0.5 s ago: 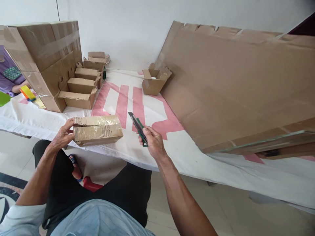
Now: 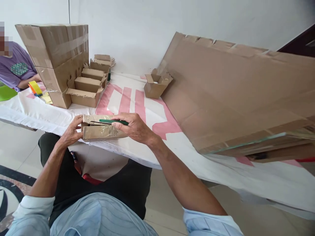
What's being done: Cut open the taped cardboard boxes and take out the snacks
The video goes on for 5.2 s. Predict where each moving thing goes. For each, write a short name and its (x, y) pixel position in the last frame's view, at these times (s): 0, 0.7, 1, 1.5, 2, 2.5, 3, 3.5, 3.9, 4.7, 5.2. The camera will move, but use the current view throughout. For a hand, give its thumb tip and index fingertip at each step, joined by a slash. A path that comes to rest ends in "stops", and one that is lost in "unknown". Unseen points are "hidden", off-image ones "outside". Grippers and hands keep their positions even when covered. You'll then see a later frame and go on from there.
green utility knife: (112, 122) (107, 125) (118, 122) (128, 121) (139, 122) (143, 122) (148, 117) (138, 132) (146, 140) stops
small taped cardboard box: (102, 128) (102, 130) (102, 128) (107, 127) (107, 126) (106, 126) (107, 127) (106, 126) (94, 124) (96, 124) (98, 123)
yellow snack box: hidden hidden hidden hidden hidden hidden (106, 123) (106, 123) (106, 123) (97, 121) (100, 119)
left hand: (88, 132)/(92, 122) (86, 134)/(91, 125) (85, 133)/(90, 123) (89, 130)/(93, 122) (90, 130)/(93, 121) (88, 131)/(92, 121) (92, 133)/(93, 119) (94, 129)/(92, 110) (83, 126)/(79, 107) (86, 119)/(87, 115) (88, 121)/(90, 113)
right hand: (111, 123)/(107, 124) (103, 125)/(108, 126) (114, 122)/(118, 123) (128, 121)/(128, 122) (139, 122)/(137, 122) (141, 121)/(140, 123) (151, 122)/(146, 118) (134, 131)/(132, 127) (112, 126)/(113, 118) (104, 122)/(106, 116) (120, 113)/(114, 109)

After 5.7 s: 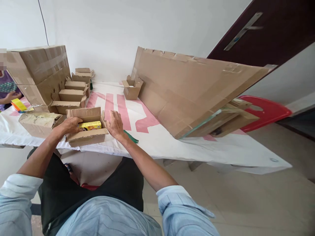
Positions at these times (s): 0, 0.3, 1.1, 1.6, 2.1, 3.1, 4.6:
yellow snack box: (90, 126) (91, 125) (83, 113) (86, 109) (83, 104) (83, 101) (85, 109)
right hand: (107, 120)/(104, 111) (101, 121)/(95, 121) (97, 112)/(96, 108) (90, 109)/(88, 101) (85, 106)/(87, 96) (85, 105)/(87, 91) unknown

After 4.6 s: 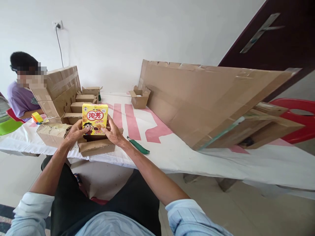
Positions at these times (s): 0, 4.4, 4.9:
small taped cardboard box: (97, 144) (112, 144) (92, 122)
yellow snack box: (94, 119) (91, 108) (91, 108)
left hand: (93, 129)/(89, 123) (108, 134)/(106, 129) (83, 128)/(85, 128)

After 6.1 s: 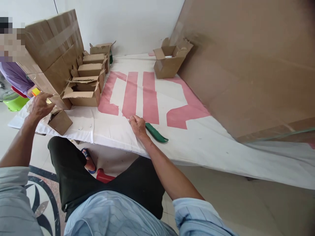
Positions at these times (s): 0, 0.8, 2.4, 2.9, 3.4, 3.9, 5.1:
left hand: (55, 104)/(56, 97) (71, 129)/(75, 125) (65, 120)/(66, 121) unknown
right hand: (129, 116)/(131, 123) (128, 121)/(128, 124) (93, 130)/(93, 131) (94, 132)/(92, 131) (91, 130)/(93, 131) (74, 118)/(81, 123) (92, 130)/(92, 134)

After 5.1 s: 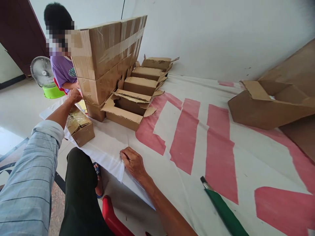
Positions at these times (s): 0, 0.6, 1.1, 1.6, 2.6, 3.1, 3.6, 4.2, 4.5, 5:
small taped cardboard box: (79, 127) (79, 127) (69, 128) (91, 159) (147, 185) (151, 199) (161, 218) (154, 200) (155, 212) (149, 200)
right hand: (122, 153)/(119, 157) (122, 154)/(119, 157) (121, 153)/(118, 157) (125, 152)/(122, 147) (182, 181)/(167, 169) (188, 187)/(169, 174) (185, 190)/(168, 176) (189, 192)/(173, 173) (199, 198)/(187, 174) (196, 179)/(180, 160)

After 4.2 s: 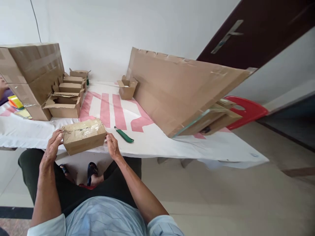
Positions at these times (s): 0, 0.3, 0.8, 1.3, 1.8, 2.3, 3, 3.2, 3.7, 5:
green utility knife: (125, 136) (125, 136) (125, 136) (121, 135) (119, 135) (108, 130) (106, 127) (106, 126) (103, 132) (92, 130)
small taped cardboard box: (84, 136) (85, 138) (83, 137) (88, 137) (95, 141) (97, 139) (93, 139) (93, 137) (94, 139) (92, 136)
left hand: (65, 134)/(66, 133) (71, 143)/(70, 136) (65, 130)/(69, 128) (70, 136)/(73, 132) (74, 137)/(77, 141) (75, 139)/(79, 140) (72, 153)/(75, 142) (73, 150)/(76, 140) (76, 153)/(79, 139) (74, 143)/(78, 133)
right hand: (106, 134)/(102, 133) (103, 130)/(101, 126) (102, 125)/(99, 123) (122, 140)/(123, 136) (120, 136)/(121, 135) (111, 134)/(110, 133) (110, 134)/(108, 129) (109, 133)/(108, 128) (107, 133)/(106, 132) (94, 127)/(95, 129)

